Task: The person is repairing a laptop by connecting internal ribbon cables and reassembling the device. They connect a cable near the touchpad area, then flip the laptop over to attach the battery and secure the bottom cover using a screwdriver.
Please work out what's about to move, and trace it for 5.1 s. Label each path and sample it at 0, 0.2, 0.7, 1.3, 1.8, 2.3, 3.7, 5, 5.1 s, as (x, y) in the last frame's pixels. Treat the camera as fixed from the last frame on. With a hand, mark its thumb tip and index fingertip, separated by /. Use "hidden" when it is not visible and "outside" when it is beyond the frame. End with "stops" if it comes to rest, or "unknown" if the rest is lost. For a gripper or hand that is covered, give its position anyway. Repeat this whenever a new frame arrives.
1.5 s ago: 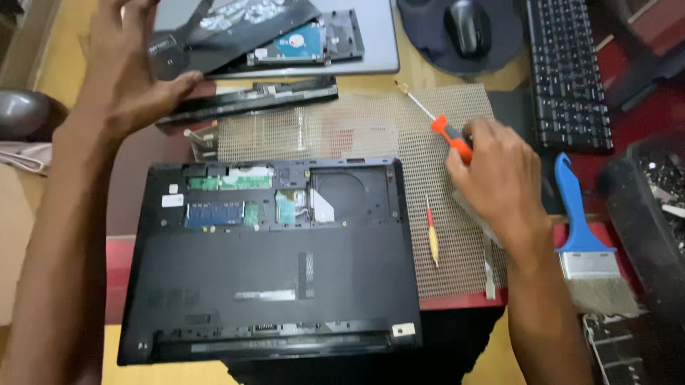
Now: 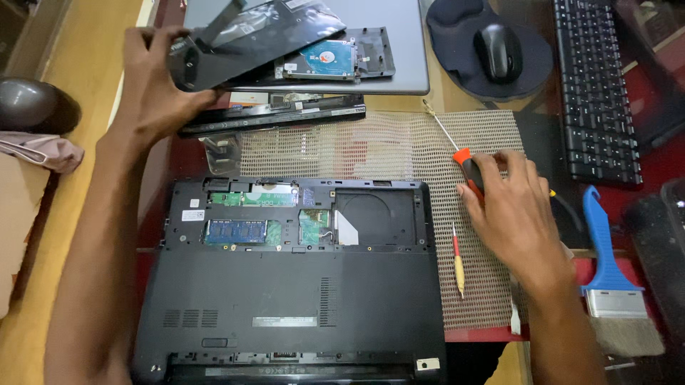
laptop keyboard with ribbon cable: (255, 37) (247, 32) (397, 139) (496, 136) (478, 148) (468, 149) (461, 156) stops
long black laptop battery: (273, 115) (273, 115) (273, 115) (273, 115) (273, 115) (289, 118) (252, 241) (295, 331) (282, 335)
left hand: (215, 97)/(191, 36) (201, 91)/(179, 28) (318, 191)/(329, 98) (218, 98)/(216, 61) (214, 98)/(217, 93) (250, 137)/(247, 121) (173, 354)/(150, 313) outside outside
right hand: (463, 195)/(476, 164) (463, 196)/(477, 163) (528, 167)/(517, 124) (588, 163)/(593, 130) (560, 168)/(575, 153) (543, 177)/(547, 172) (554, 367)/(523, 350) outside/(223, 367) outside/(210, 377)

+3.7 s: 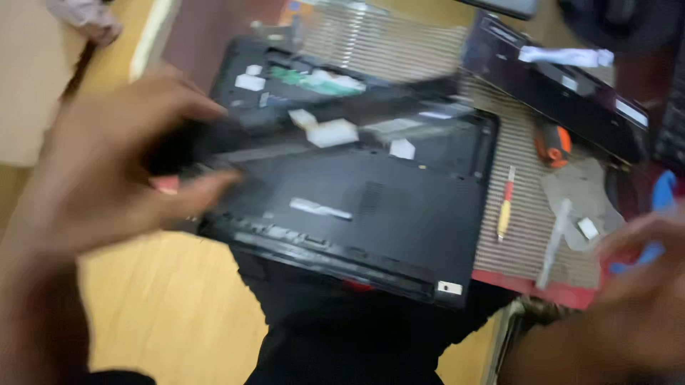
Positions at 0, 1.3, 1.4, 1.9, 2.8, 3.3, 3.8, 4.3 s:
long black laptop battery: (310, 123) (295, 247) (279, 247) (310, 250) (312, 250) (317, 253) stops
black laptop with open underside: (342, 176) (342, 176) (342, 176) (336, 178) (331, 165) stops
left hand: (238, 181)/(222, 134) (249, 272)/(281, 291) (246, 262)/(275, 281) (260, 244)/(273, 227) (262, 242)/(269, 216) (279, 273)/(269, 278) (280, 252)/(286, 237) (283, 237)/(291, 226)
right hand: (611, 303)/(563, 292) (288, 269)/(272, 218) (279, 275)/(257, 225) (274, 273)/(259, 220) (314, 244)/(305, 229) (428, 285)/(428, 280) (424, 288)/(423, 282) (420, 277)/(419, 268)

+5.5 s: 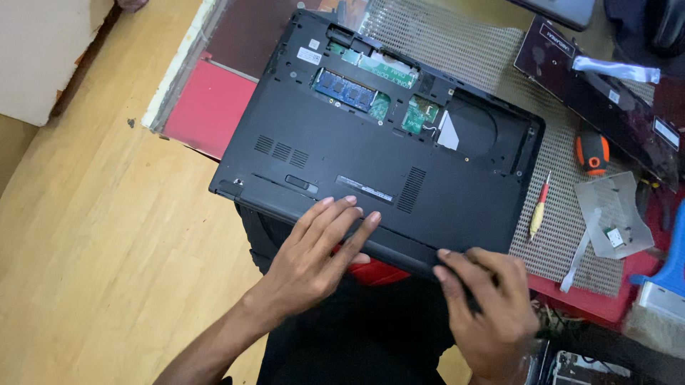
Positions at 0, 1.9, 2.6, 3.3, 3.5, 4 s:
long black laptop battery: (348, 234) (366, 240) (374, 240) (379, 249) stops
black laptop with open underside: (380, 148) (385, 159) (393, 157) (398, 166) (395, 165) (398, 170)
left hand: (371, 257)/(377, 221) (383, 265)/(404, 228) (393, 268)/(405, 227) (394, 274)/(401, 233) (402, 273)/(407, 239) (405, 275)/(404, 244)
right hand: (437, 273)/(447, 256) (479, 227)/(482, 239) (516, 232)/(517, 242) (516, 235)/(514, 246) (522, 241)/(517, 252) (522, 240)/(515, 250)

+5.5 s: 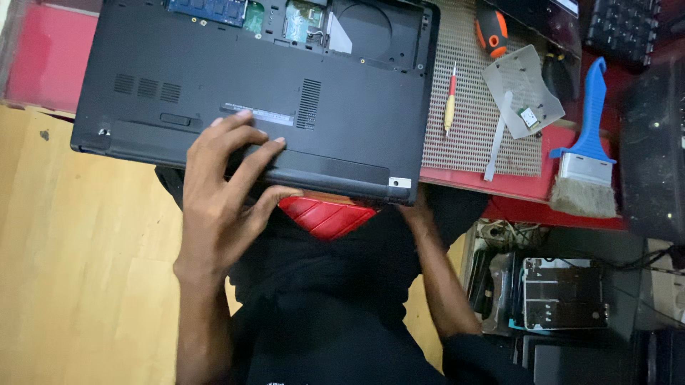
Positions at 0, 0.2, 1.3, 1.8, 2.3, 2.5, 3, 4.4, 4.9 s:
long black laptop battery: (252, 164) (251, 163) (255, 172) (257, 167) (258, 169) (251, 167) (259, 170) (241, 191) (311, 181)
black laptop with open underside: (257, 80) (254, 78) (256, 79) (258, 77) (268, 81) (263, 80) (261, 77) (263, 86) (300, 38)
left hand: (294, 189)/(279, 145) (290, 193)/(252, 156) (212, 150)/(231, 161) (205, 159)/(259, 177) (204, 145)/(219, 153) (185, 138)/(207, 163) (199, 144)/(236, 182) (345, 212)/(341, 209) unknown
right hand: (391, 194)/(403, 177) (324, 216)/(321, 206) (332, 215)/(297, 232) (277, 188)/(280, 155) (262, 192)/(238, 161) (251, 186)/(230, 159) (278, 191)/(259, 168) (371, 185)/(361, 179) (389, 159)/(396, 182)

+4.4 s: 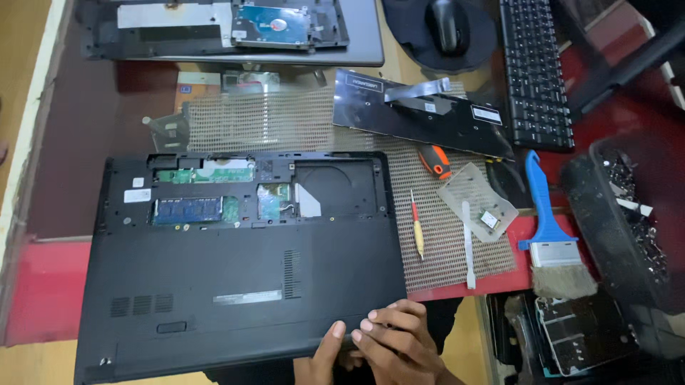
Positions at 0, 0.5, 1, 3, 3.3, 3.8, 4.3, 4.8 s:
long black laptop battery: (241, 348) (307, 339) hidden (250, 346) stops
black laptop with open underside: (246, 262) (257, 253) (287, 218) hidden (282, 241) (249, 256) (251, 249) (251, 249)
right hand: (364, 346)/(354, 339) (374, 327)/(386, 349) (403, 324)/(386, 328) unknown

